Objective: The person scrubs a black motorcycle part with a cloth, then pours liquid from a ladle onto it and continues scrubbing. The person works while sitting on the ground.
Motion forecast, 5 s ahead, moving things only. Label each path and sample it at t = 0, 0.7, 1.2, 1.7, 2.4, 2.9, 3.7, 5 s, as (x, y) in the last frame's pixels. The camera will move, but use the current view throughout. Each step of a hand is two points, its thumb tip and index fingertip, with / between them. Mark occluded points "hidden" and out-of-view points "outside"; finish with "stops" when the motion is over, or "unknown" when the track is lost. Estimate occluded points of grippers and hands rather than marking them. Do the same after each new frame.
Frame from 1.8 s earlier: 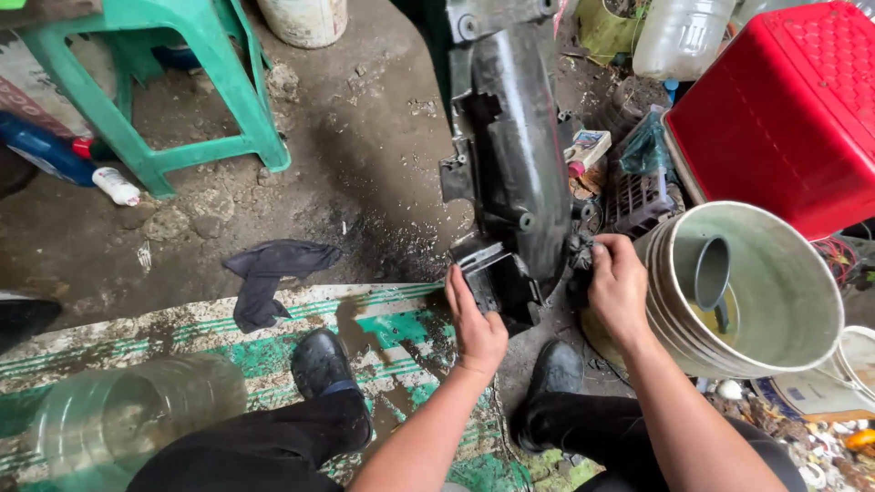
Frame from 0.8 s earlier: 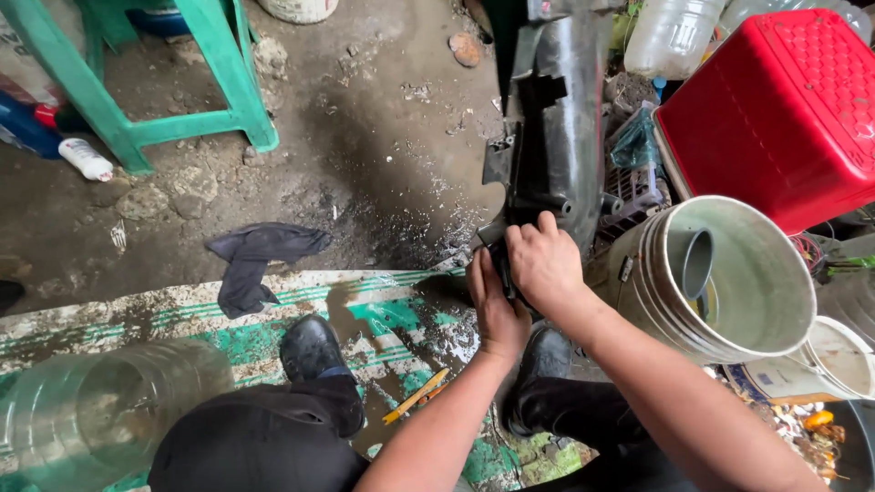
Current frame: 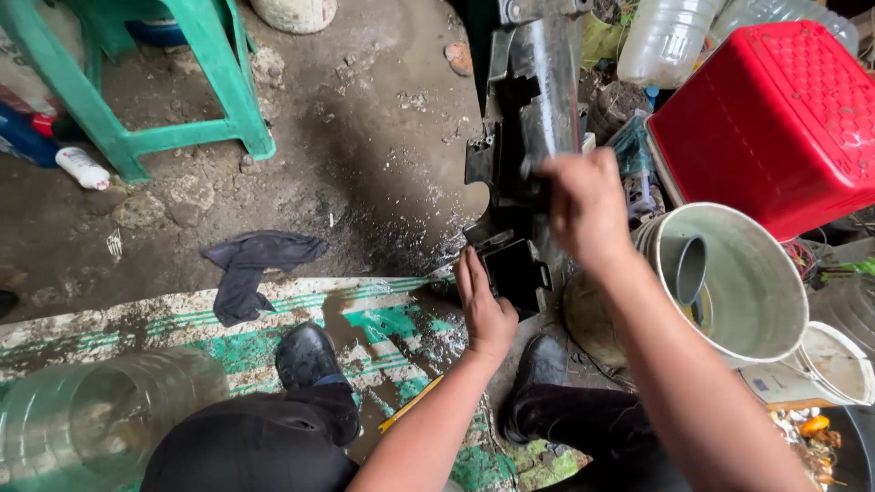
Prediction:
black motorcycle fender: (530, 148) (546, 159) (483, 203) stops
small dark grey scrubbing cloth: (539, 178) (557, 126) (563, 242) (486, 216) (502, 216) (492, 210) (480, 208) (468, 145)
black plastic ladle: (688, 271) (688, 271) (688, 271) (688, 271) (688, 271) (688, 271) (678, 280) (572, 154)
left hand: (494, 301)/(472, 250) (482, 302)/(473, 247) (412, 253)/(412, 209) (418, 232)/(408, 198) (492, 228)/(488, 222) (495, 234)/(489, 210) (472, 217)/(469, 206) (474, 93)/(476, 90)
right hand: (565, 189)/(542, 173) (592, 143)/(558, 130) (573, 257)/(564, 238) (485, 232)/(501, 220) (516, 192)/(509, 203) (630, 194)/(626, 192) (695, 293)/(686, 301) (622, 168)/(615, 174)

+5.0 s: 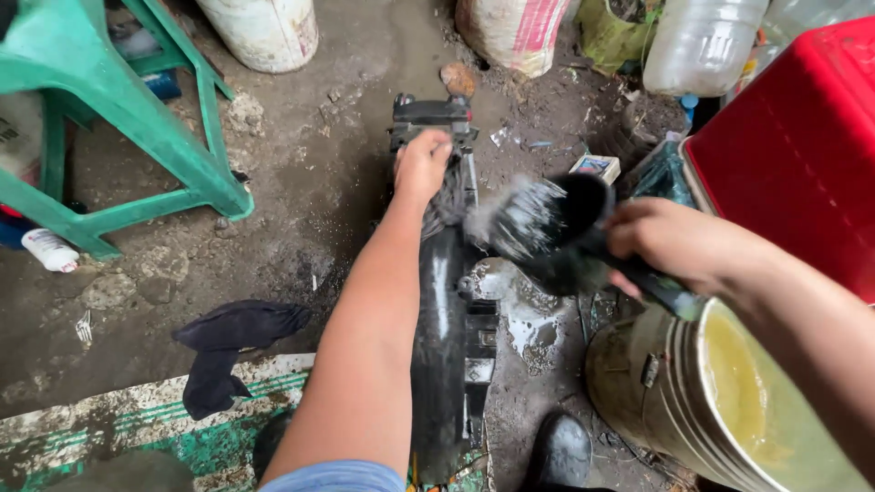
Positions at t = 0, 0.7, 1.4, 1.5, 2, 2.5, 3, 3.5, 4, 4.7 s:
small dark grey scrubbing cloth: (443, 205) (449, 206) (455, 207) (450, 208) (433, 260) (443, 273) (457, 259) (447, 240) (411, 262) (395, 297)
black plastic ladle: (558, 235) (526, 143) (487, 147) (483, 162) (784, 396) (759, 380) (711, 250) (472, 163) (417, 217) (385, 288)
left hand: (445, 146)/(449, 140) (482, 153)/(474, 133) (459, 204)/(451, 188) (451, 217)/(441, 206) (409, 264)/(397, 249) (410, 267)/(422, 249) (461, 272)/(423, 242) (469, 253)/(448, 240) (429, 278)/(434, 274) (410, 296)/(406, 295)
right hand: (622, 262)/(614, 269) (546, 205)/(558, 185) (544, 232)/(524, 207) (544, 250)/(515, 218) (815, 452)/(834, 428) (798, 414)/(760, 393) (645, 359)/(648, 310) (456, 224)/(458, 195) (414, 284)/(413, 255) (357, 321)/(366, 325)

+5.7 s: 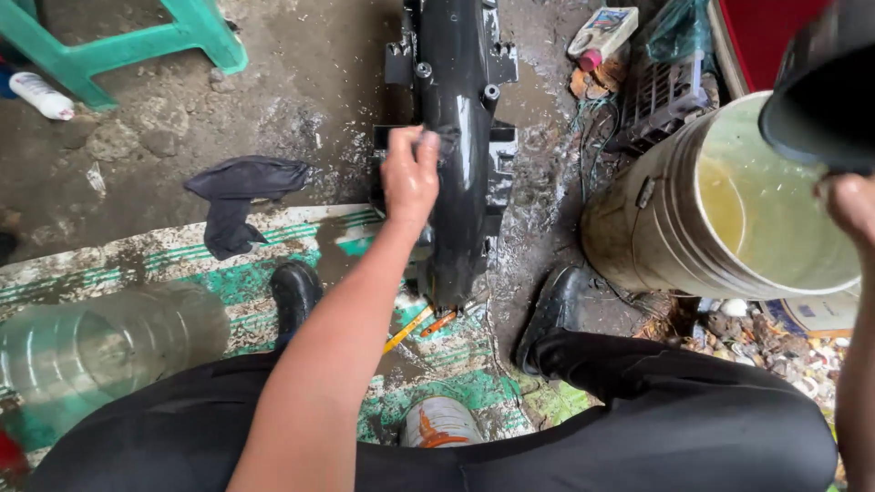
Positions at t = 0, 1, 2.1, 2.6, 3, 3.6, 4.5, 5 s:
black motorcycle fender: (455, 109) (420, 103) (481, 85) stops
small dark grey scrubbing cloth: (440, 141) hidden (456, 129) (475, 153) (534, 142) (561, 162) (528, 158) (530, 161)
black plastic ladle: (824, 102) (725, 134) (862, 98) (722, 206) stops
left hand: (426, 138)/(420, 145) (440, 162)/(435, 112) (462, 138)/(461, 104) (474, 117)/(472, 103) (458, 132)/(454, 117) (471, 131)/(474, 121) (528, 153)/(526, 147) (521, 130)/(509, 140)
right hand: (815, 188)/(823, 194) (849, 174)/(832, 180) (874, 157)/outside (489, 179)/(506, 125) (537, 129)/(531, 106) (563, 146)/(554, 143) (547, 121)/(525, 143) (532, 123)/(528, 143)

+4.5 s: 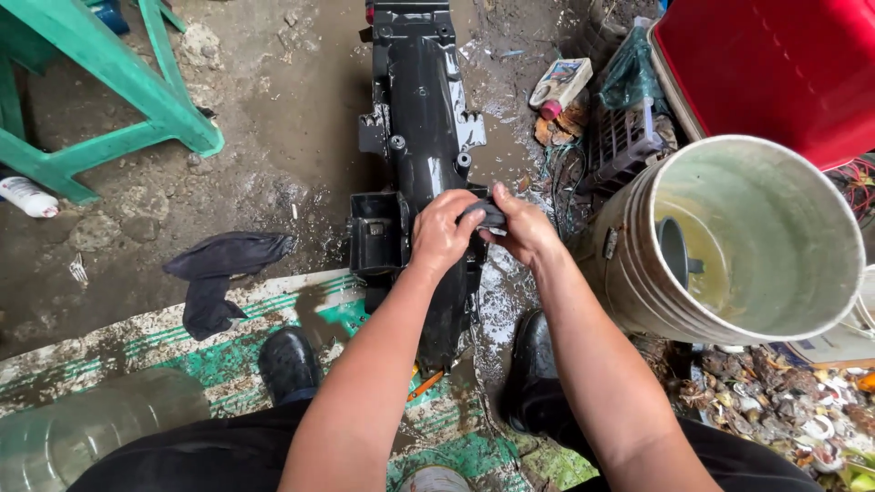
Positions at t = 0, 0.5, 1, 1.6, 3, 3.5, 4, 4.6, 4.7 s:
black motorcycle fender: (429, 164) (429, 164) (429, 164) (429, 164) (429, 164) (406, 182) (393, 176) (417, 173) (418, 174)
small dark grey scrubbing cloth: (484, 215) (486, 217) (496, 216) (474, 221) (460, 193) (447, 232) (422, 301) (426, 289) (433, 300)
left hand: (482, 211)/(480, 204) (470, 191)/(463, 199) (469, 197)/(438, 211) (442, 181)/(437, 192) (450, 186)/(455, 180) (396, 244)/(373, 191) (399, 224)/(382, 193) (421, 227)/(408, 189) (419, 227)/(407, 190)
right hand: (497, 178)/(482, 199) (483, 182)/(484, 199) (520, 208)/(521, 201) (480, 240)/(487, 226) (451, 230)/(457, 194) (449, 254)/(451, 229) (437, 328)/(415, 301) (443, 321)/(425, 286) (450, 332)/(436, 297)

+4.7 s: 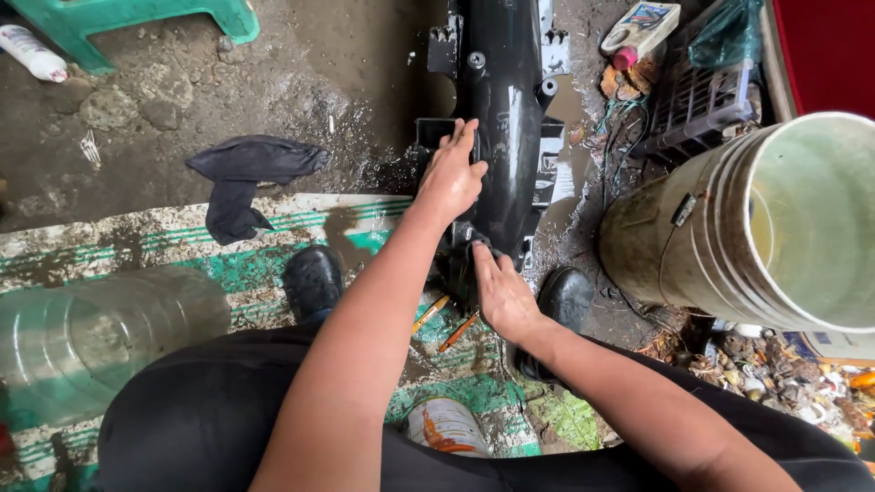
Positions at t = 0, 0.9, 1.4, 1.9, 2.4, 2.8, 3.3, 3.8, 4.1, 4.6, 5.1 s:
black motorcycle fender: (506, 102) (514, 103) (515, 102) (516, 102) (515, 99) (517, 101) (492, 96) (493, 99) (487, 96) stops
small dark grey scrubbing cloth: (476, 246) (449, 222) (454, 262) (446, 221) (454, 220) (449, 233) (542, 218) (452, 254) (455, 232) (468, 278) (478, 258)
left hand: (482, 165)/(474, 121) (486, 161)/(486, 124) (486, 161)/(487, 124) (491, 158)/(491, 124) (489, 159)/(489, 125) (493, 162)/(492, 128) (463, 142)/(458, 99) (461, 146)/(462, 107) (457, 149)/(453, 110) (458, 147)/(443, 110) (461, 148)/(446, 111)
right hand: (489, 281)/(479, 244) (457, 250)/(446, 218) (462, 248)/(462, 221) (441, 237)/(444, 211) (449, 239)/(446, 218) (464, 258)/(462, 221) (572, 213)/(572, 188) (454, 293)/(429, 262) (456, 266)/(441, 232) (468, 281)/(465, 251) (478, 246)/(488, 241)

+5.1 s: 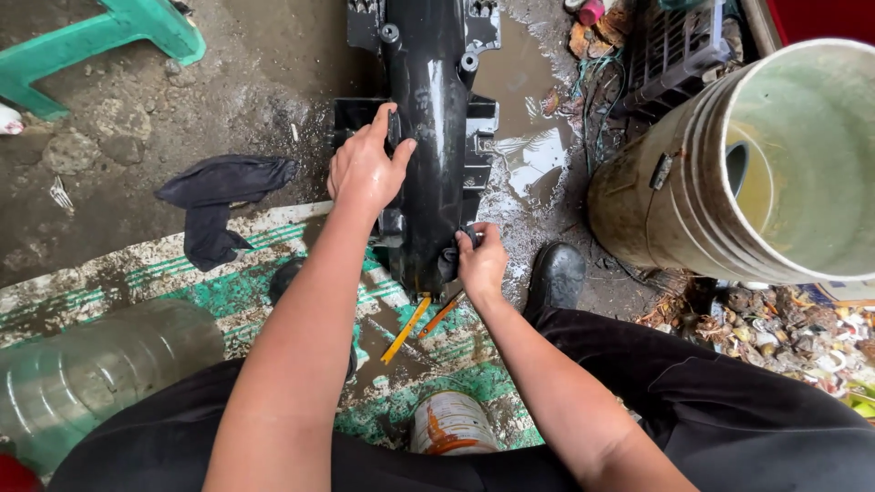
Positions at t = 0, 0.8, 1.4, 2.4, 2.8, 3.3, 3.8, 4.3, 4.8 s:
black motorcycle fender: (428, 82) (424, 79) (422, 78) (409, 75) (415, 73) (417, 76) (396, 77) stops
small dark grey scrubbing cloth: (458, 249) (460, 251) (458, 250) (457, 234) (462, 228) (462, 240) (496, 215) (472, 224) (479, 241)
left hand: (410, 143)/(390, 106) (406, 144)/(386, 106) (402, 145)/(386, 105) (388, 138)/(371, 101) (394, 136)/(379, 101) (394, 138)/(380, 105) (373, 138)/(358, 100) (408, 166)/(357, 94) (397, 155)/(357, 94)
right hand: (456, 237)/(466, 230) (446, 265)/(456, 233) (456, 261)/(457, 236) (447, 244)/(451, 213) (455, 250)/(455, 229) (454, 247)/(467, 248) (496, 212)/(489, 203) (470, 215)/(469, 198) (479, 241)/(470, 223)

